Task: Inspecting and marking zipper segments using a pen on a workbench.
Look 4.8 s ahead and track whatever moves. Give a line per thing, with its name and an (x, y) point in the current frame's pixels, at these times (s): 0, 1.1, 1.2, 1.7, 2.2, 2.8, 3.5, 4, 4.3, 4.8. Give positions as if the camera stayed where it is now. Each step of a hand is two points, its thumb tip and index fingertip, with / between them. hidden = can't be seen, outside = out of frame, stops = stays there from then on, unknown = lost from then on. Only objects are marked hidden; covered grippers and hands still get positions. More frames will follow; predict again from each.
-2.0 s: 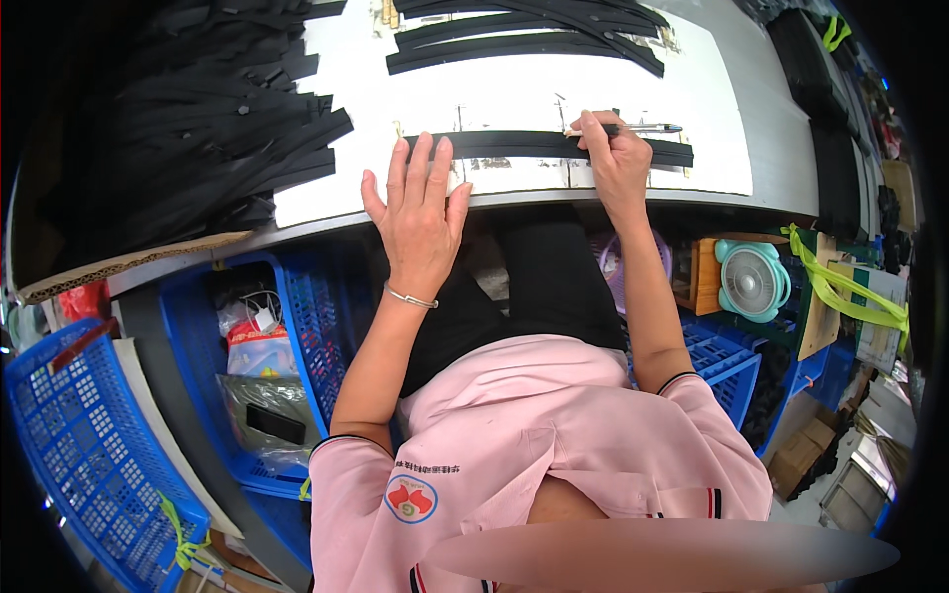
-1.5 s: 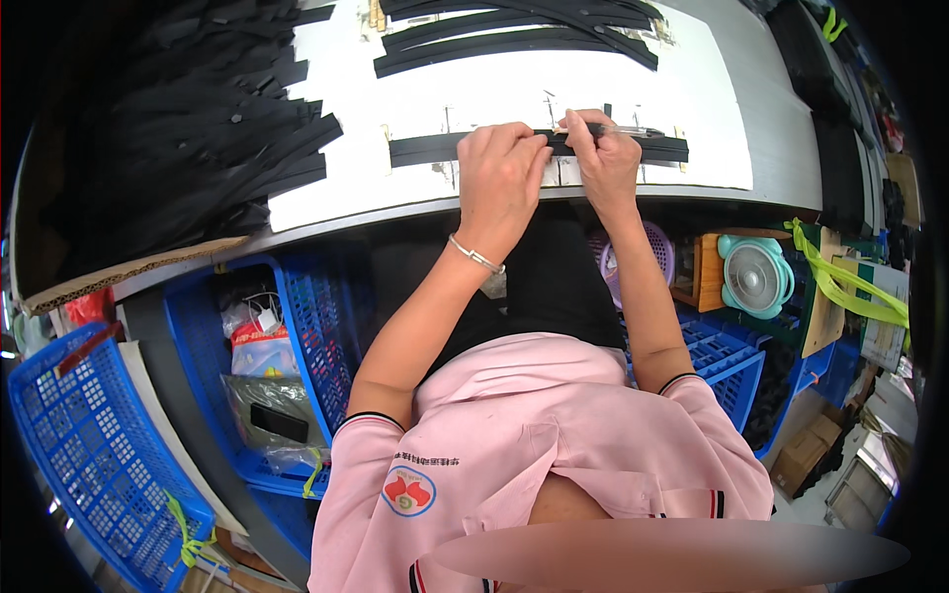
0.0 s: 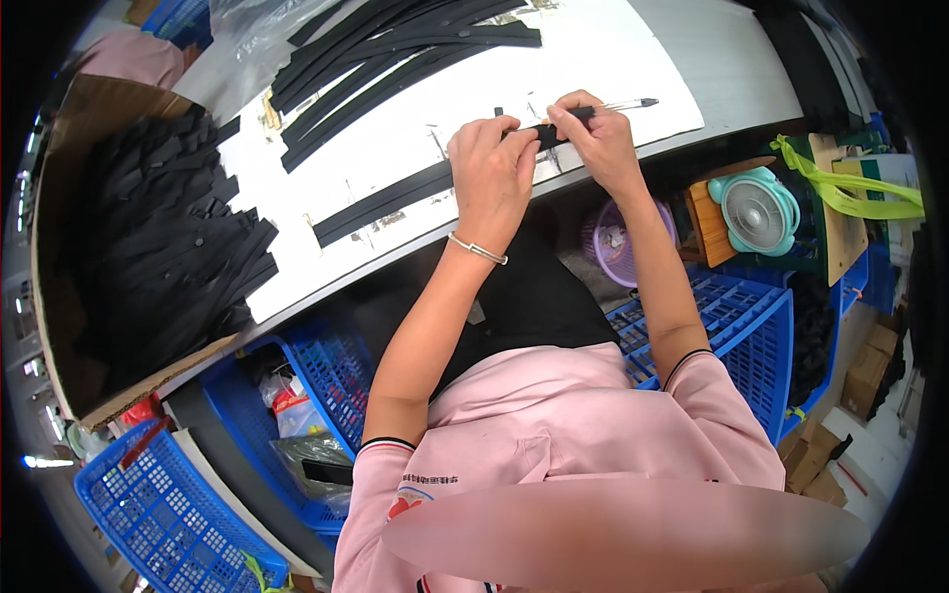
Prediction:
clear pen with black grip: (596, 110) (588, 120) (622, 111) (644, 100) (622, 90) (620, 103) (546, 209) (603, 188) (611, 186) (505, 161)
black zipper: (449, 173) (441, 173) (446, 169) (446, 108) (418, 113) stops
black zipper: hidden hidden hidden hidden (254, 256) (247, 256) (387, 203) (441, 159) (447, 162) (438, 169)
left hand: (533, 147)/(532, 135) (531, 154)/(528, 130) (524, 174)/(513, 141) (469, 134)/(441, 106) (297, 204)/(256, 210) (313, 196)/(309, 182) (469, 160)/(461, 140) (416, 204)/(400, 176) (408, 231)/(370, 204) (408, 238)/(351, 212)
right hand: (552, 110)/(553, 117) (564, 120)/(562, 127) (580, 116)/(580, 125) (597, 97)/(592, 103) (585, 87)/(583, 97) (584, 98)/(584, 108) (526, 172)/(520, 144) (592, 142)/(586, 118) (594, 138)/(589, 119) (434, 163)/(429, 156)

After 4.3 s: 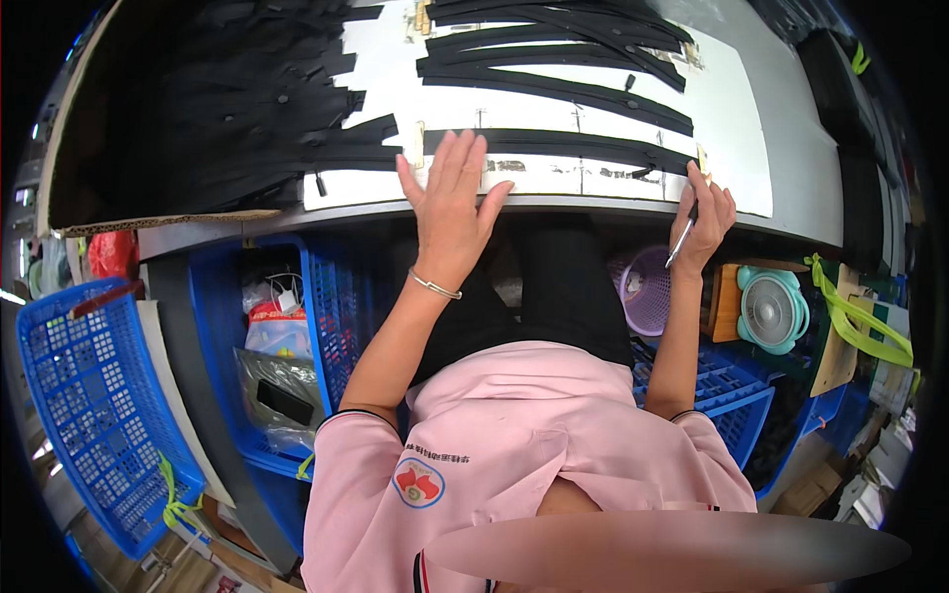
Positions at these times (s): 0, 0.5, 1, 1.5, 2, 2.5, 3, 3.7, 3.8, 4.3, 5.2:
clear pen with black grip: (685, 230) (636, 165) (539, 119) (541, 120) (582, 126) (642, 128) (635, 131) (696, 148) (723, 152) (704, 150) (693, 154)
left hand: (505, 187)/(484, 144) (502, 193)/(462, 143) unknown
right hand: (687, 185)/(692, 168) (574, 137)/(567, 130) (494, 120)/(500, 136) (495, 130)/(501, 143) (534, 124)/(528, 134) (601, 120)/(598, 140) (594, 124)/(590, 134) (657, 133)/(644, 138) (688, 133)/(678, 142) (668, 136)/(664, 145) (665, 145)/(660, 151)

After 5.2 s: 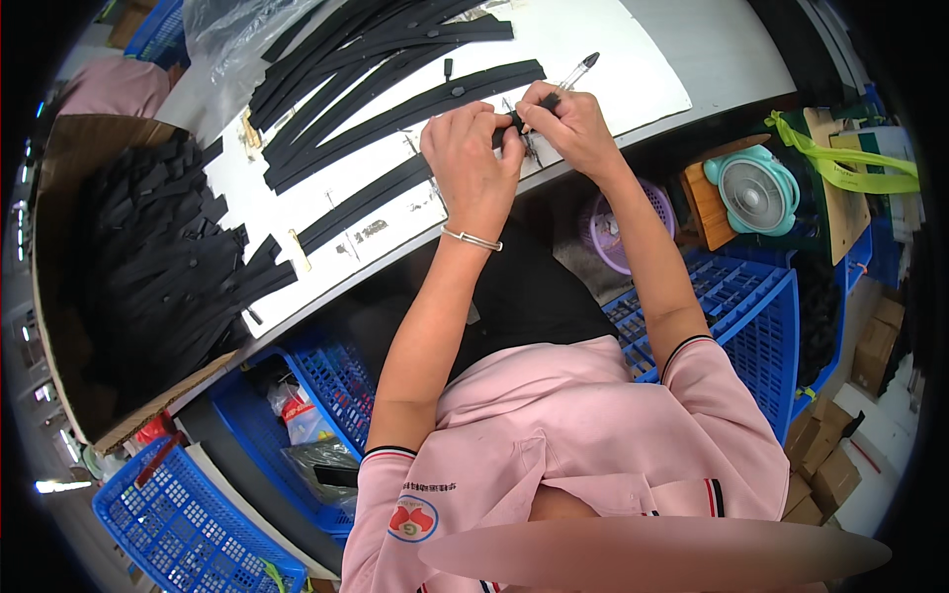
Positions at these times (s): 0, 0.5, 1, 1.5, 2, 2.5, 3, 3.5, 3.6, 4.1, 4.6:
clear pen with black grip: (558, 95) (592, 90) (593, 84) (594, 85) (521, 203) (505, 214) (604, 173) (610, 158) (601, 159) (387, 159) (381, 171)
black zipper: (424, 166) (423, 167) (385, 107) stops
black zipper: hidden hidden (206, 314) (226, 307) (334, 227) (340, 231) (413, 173) (415, 178) (411, 180) (419, 175) (419, 175)
left hand: (510, 132)/(504, 126) (512, 171)/(490, 138) (388, 188)/(385, 147) (301, 249)/(290, 236) (456, 166)/(440, 138) (453, 156)/(439, 124) (421, 207)/(385, 168) (388, 247)/(341, 221) (390, 247)/(342, 221) (395, 243)/(345, 219) (397, 243)/(343, 220)
right hand: (520, 106)/(522, 113) (547, 99)/(545, 109) (551, 88)/(546, 98) (551, 90)/(547, 99) (491, 171)/(479, 143) (477, 194)/(465, 159) (576, 141)/(573, 109) (582, 133)/(577, 106) (564, 128)/(556, 101) (350, 188)/(358, 190) (349, 196)/(365, 196)

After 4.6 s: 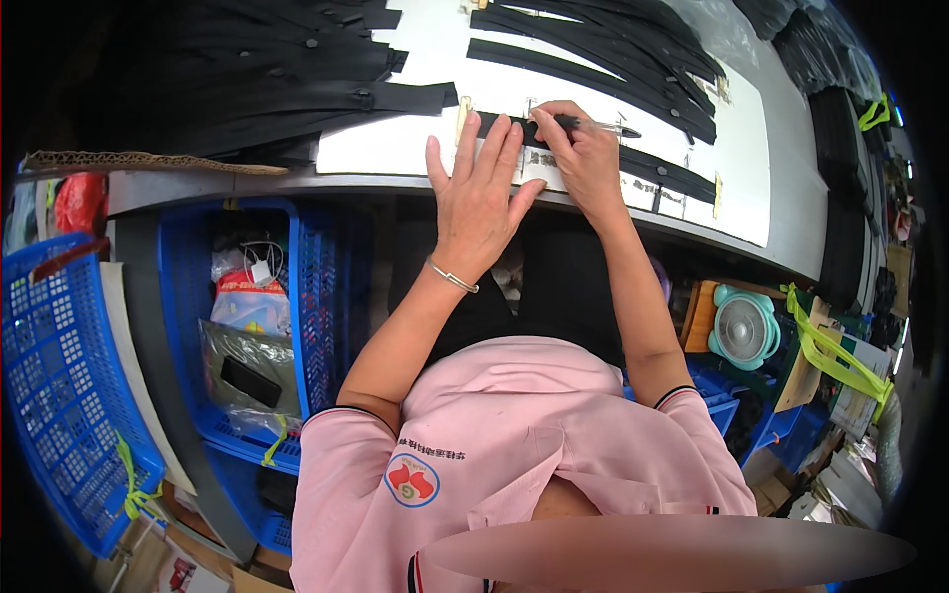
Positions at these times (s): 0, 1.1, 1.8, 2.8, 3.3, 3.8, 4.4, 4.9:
clear pen with black grip: (581, 125) (671, 147) (662, 142) (726, 173) (714, 170) (711, 173) (739, 198) (738, 195)
black zipper: (617, 157) (617, 157) (617, 157) (617, 157) (617, 157) (617, 157) (606, 150) (619, 97)
left hand: (537, 186)/(515, 131) (530, 185)/(512, 132) (595, 154)/(594, 147) (602, 158)/(602, 150) (666, 178)/(668, 169) (664, 177)/(666, 171) (650, 192)/(654, 161) (492, 132)/(528, 96)
right hand: (539, 118)/(540, 128) (636, 134)/(630, 140) (632, 139)/(623, 146) (701, 159)/(689, 165) (692, 158)/(681, 162) (689, 167)/(678, 176) (713, 180)/(700, 182) (714, 173)/(701, 175)

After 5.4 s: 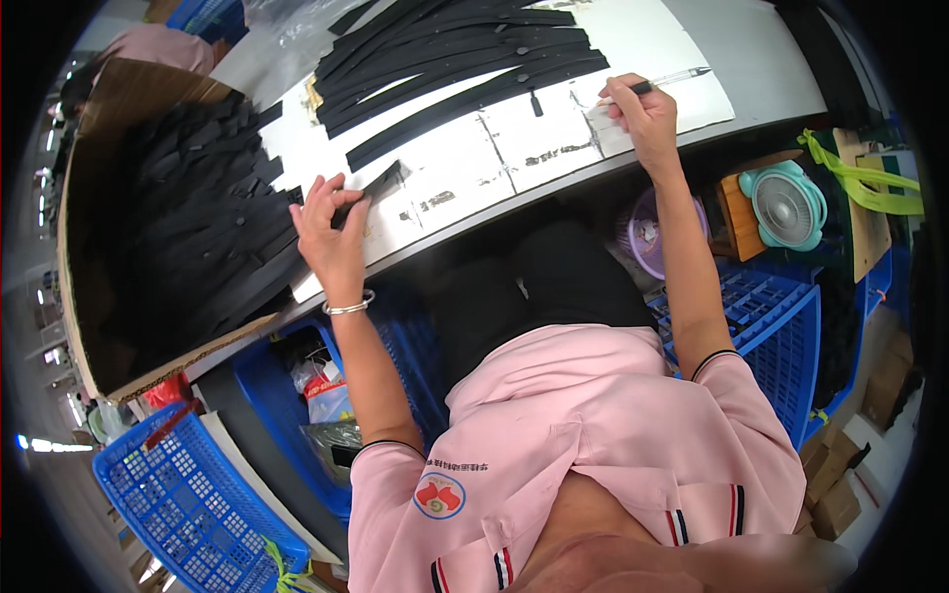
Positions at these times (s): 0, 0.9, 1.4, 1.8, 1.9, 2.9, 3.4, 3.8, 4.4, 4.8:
clear pen with black grip: (652, 85) (591, 182) (642, 175) (631, 158) (613, 155) (455, 151) (452, 157) (555, 105) (539, 113) (544, 117)
black zipper: hidden (454, 182) (494, 156) (487, 156) (496, 151) stops
black zipper: (308, 252) (331, 216) stops
left hand: (361, 200)/(355, 193) (537, 136)/(537, 120) (459, 210)/(434, 178) (440, 221)/(408, 188) (442, 220)/(406, 189) (447, 216)/(406, 187) (446, 217)/(405, 189) (444, 219)/(403, 190) (471, 194)/(445, 161) (492, 166)/(487, 160)
right hand: (611, 83)/(602, 95) (582, 148)/(577, 124) (619, 160)/(632, 117) (600, 125)/(596, 94) (564, 127)/(558, 93) (416, 171)/(420, 166) (421, 184)/(426, 183) (506, 113)/(510, 124) (499, 125)/(509, 133) (504, 131)/(510, 139)

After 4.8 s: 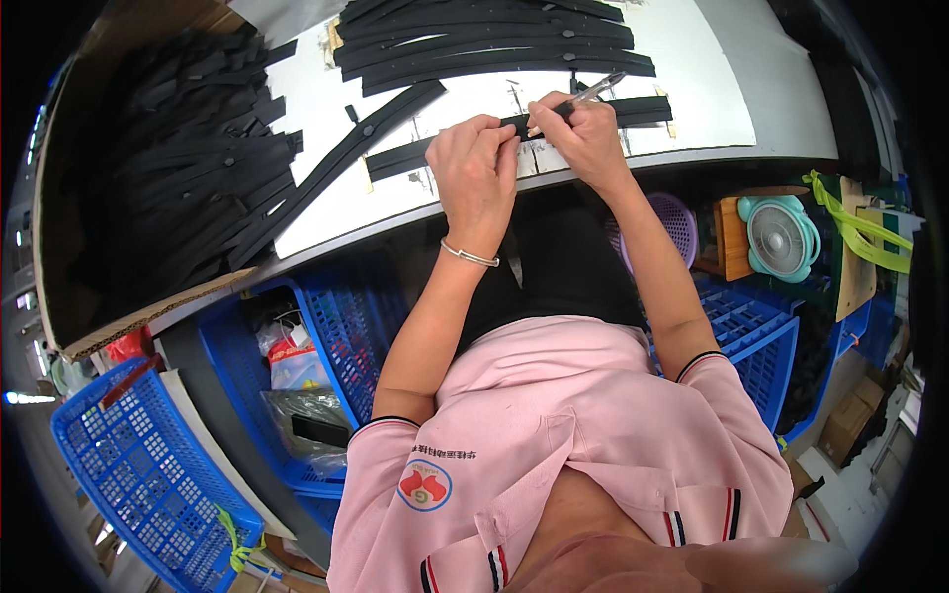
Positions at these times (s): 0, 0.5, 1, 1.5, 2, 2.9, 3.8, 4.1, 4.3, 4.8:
clear pen with black grip: (575, 102) (601, 100) (670, 92) (653, 93) (653, 97) (623, 121) (646, 177) (661, 165) (666, 162) (632, 145)
black zipper: (517, 127) (517, 127) (517, 127) (517, 127) (517, 127) (506, 109) (502, 75) stops
black zipper: (326, 169) (326, 169) (326, 169) (326, 169) (326, 169) (304, 200) (514, 117) (508, 113) (513, 114) (517, 122)
left hand: (513, 142)/(509, 134) (511, 144)/(507, 138) (556, 138)/(553, 122) (601, 119)/(602, 111) (602, 122)/(601, 113) (378, 118)/(369, 102) (536, 177)/(515, 122) (474, 177)/(429, 128) (453, 176)/(406, 136) (461, 191)/(416, 152)
right hand: (532, 108)/(534, 118) (559, 109)/(551, 120) (630, 83)/(620, 95) (618, 86)/(615, 100) (619, 96)/(618, 113) (578, 97)/(601, 80) (626, 145)/(641, 125) (643, 137)/(654, 121) (650, 135)/(657, 119) (590, 114)/(582, 94)

